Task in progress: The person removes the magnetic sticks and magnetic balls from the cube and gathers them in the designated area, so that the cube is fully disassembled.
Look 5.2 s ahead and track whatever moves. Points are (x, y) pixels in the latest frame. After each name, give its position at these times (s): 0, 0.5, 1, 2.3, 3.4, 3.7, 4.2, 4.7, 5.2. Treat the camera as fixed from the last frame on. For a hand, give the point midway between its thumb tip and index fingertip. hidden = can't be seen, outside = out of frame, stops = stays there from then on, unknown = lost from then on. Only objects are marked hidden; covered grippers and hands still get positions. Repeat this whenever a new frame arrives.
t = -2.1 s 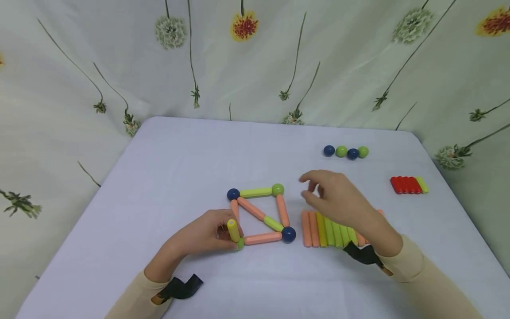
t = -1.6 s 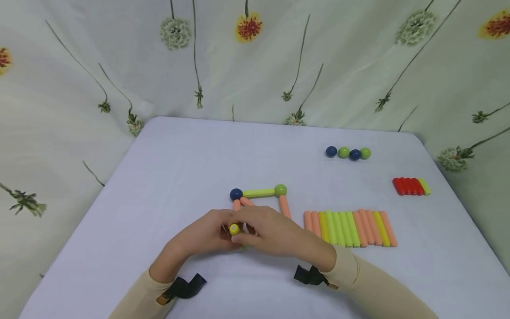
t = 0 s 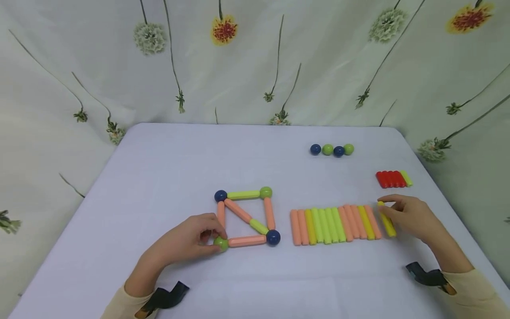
dark blue magnetic ball: (273, 237) (273, 237) (273, 237) (286, 245) (360, 157) (362, 152) stops
left hand: (214, 244) (214, 245) (233, 242) (240, 247) stops
right hand: (366, 205) (364, 208) (288, 225) (271, 247) (347, 159) (350, 155) stops

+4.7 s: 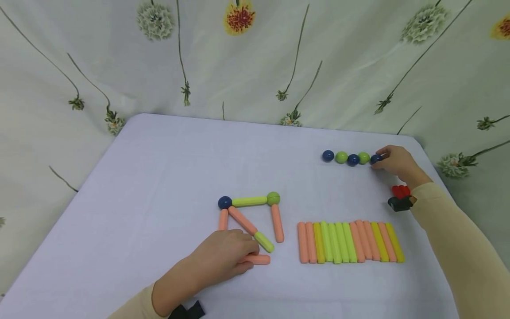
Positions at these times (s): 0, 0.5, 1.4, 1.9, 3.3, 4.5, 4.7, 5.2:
long pink magnetic stick: (256, 260) (255, 259) (251, 260) (235, 262) (393, 226) (406, 241) stops
left hand: (240, 261) (241, 261) (220, 264) (218, 262) (219, 261) (222, 258) (221, 251) (234, 225)
right hand: (365, 161) (367, 161) (278, 238) (232, 268) (374, 221) (348, 212) (315, 212) (259, 239)

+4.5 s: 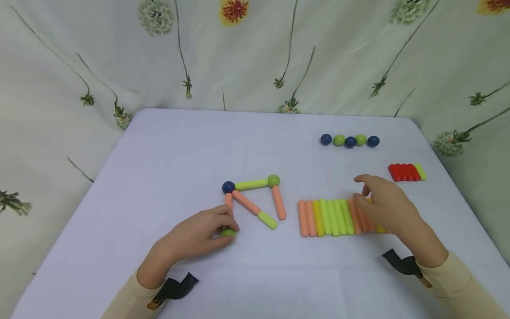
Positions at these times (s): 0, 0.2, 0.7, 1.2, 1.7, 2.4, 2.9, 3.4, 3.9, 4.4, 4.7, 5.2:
short lime magnetic stick: (268, 221) (268, 221) (264, 219) (262, 228) (302, 206) (421, 164) (427, 170) stops
long pink magnetic stick: (279, 203) (279, 203) (279, 203) (279, 203) (279, 203) (279, 203) (279, 203) (279, 203) (279, 203) (269, 207) (264, 216) (305, 200)
green magnetic ball: (273, 181) (273, 181) (273, 181) (273, 181) (273, 181) (273, 181) (273, 181) (273, 181) (273, 181) (267, 188) (270, 192) (270, 192)
long pink magnetic stick: (246, 202) (246, 202) (251, 208) (249, 208) (246, 211) (243, 207) (243, 207) (243, 207) (243, 207) (242, 214) stops
long lime magnetic stick: (251, 184) (251, 184) (251, 184) (251, 184) (251, 184) (251, 184) (251, 184) (251, 184) (251, 184) (248, 193) stops
long pink magnetic stick: (229, 205) (229, 205) (229, 205) (229, 205) (229, 205) (229, 205) (229, 205) (229, 205) (229, 205) (222, 223) stops
green magnetic ball: (228, 233) (223, 237) (223, 237) (223, 237) (223, 237) (223, 237) (223, 237) (223, 237) (223, 237) (223, 249) stops
left hand: (226, 236) (225, 229) (237, 206) (240, 208) (236, 210) (214, 190) (222, 196) (224, 194) (229, 193) (227, 198) stops
right hand: (343, 191) (311, 191) (260, 217) (254, 229) (292, 205) (408, 163) (418, 165) (418, 159) (321, 173) (264, 212) (263, 219) (298, 199)

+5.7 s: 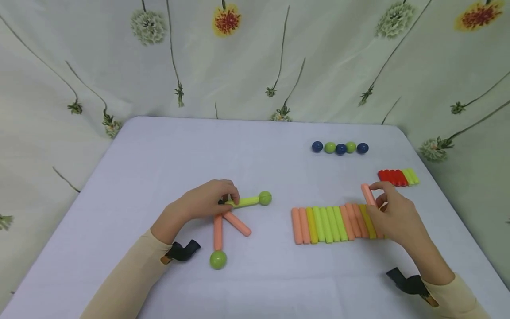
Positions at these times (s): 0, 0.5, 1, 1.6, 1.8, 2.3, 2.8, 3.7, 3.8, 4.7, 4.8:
long pink magnetic stick: (370, 198) (396, 206) (394, 216) (399, 221) stops
green magnetic ball: (265, 198) (265, 198) (265, 198) (265, 198) (265, 198) (268, 204) (270, 200) (333, 163) (339, 160) (378, 147) (378, 148)
right hand: (357, 198) (381, 203) (388, 216) (372, 199) (346, 198) (259, 206) (258, 202) (320, 165) (326, 162) (366, 147) (367, 149)

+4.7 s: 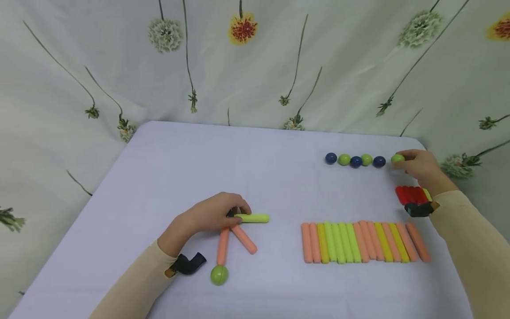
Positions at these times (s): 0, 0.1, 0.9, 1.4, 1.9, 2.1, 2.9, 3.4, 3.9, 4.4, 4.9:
long pink magnetic stick: (244, 239) (244, 239) (244, 239) (244, 239) (244, 239) (244, 239) (240, 237) (274, 248) (408, 216) (425, 237) (416, 239)
right hand: (384, 159) (384, 161) (383, 162) (385, 161) (390, 160) (377, 160) (234, 246) (265, 246) (389, 215) (410, 231) (398, 231)

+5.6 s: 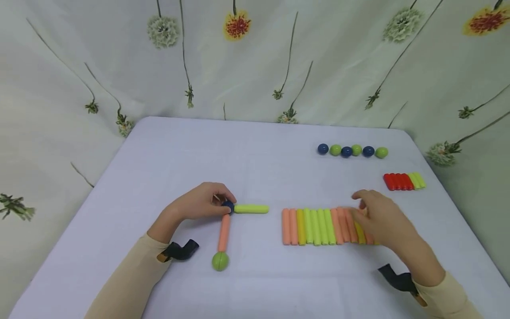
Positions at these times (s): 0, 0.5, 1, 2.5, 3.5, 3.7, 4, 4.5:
long lime magnetic stick: (252, 209) (242, 212) hidden (400, 219) stops
dark blue magnetic ball: (228, 206) (227, 213) (227, 210) (229, 207) (254, 213) (255, 216) (257, 220) (287, 176)
long pink magnetic stick: (224, 233) (224, 233) (224, 233) (224, 233) (240, 231) stops
left hand: (222, 207) (221, 212) (221, 211) (222, 203) (235, 228) stops
right hand: (338, 208) (236, 222) (238, 227) (386, 215) (258, 211) (245, 218) (246, 222) (272, 177)

